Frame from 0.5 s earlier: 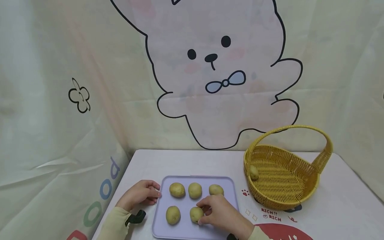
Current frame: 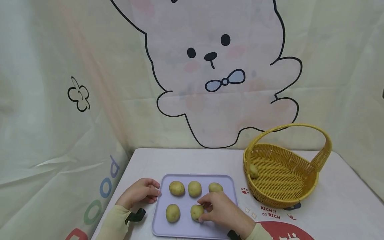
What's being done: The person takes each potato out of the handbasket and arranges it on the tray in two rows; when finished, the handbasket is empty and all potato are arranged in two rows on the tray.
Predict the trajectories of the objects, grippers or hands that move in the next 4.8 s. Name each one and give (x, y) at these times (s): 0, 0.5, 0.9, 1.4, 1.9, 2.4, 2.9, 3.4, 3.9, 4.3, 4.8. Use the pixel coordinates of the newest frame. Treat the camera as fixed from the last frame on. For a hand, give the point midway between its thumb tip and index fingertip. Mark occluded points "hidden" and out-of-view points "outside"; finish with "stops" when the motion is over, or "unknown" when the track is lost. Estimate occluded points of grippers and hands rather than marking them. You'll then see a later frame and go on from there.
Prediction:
small yellow potato: (253, 171) (253, 171) (253, 171) (253, 171) (253, 171) (253, 170) (253, 170) (257, 167) (254, 182) (231, 197) (221, 208)
right hand: (201, 216) (203, 212) (217, 203) (261, 175) (262, 168) (256, 172) (256, 171) (261, 169) (256, 184) (234, 198) (223, 211)

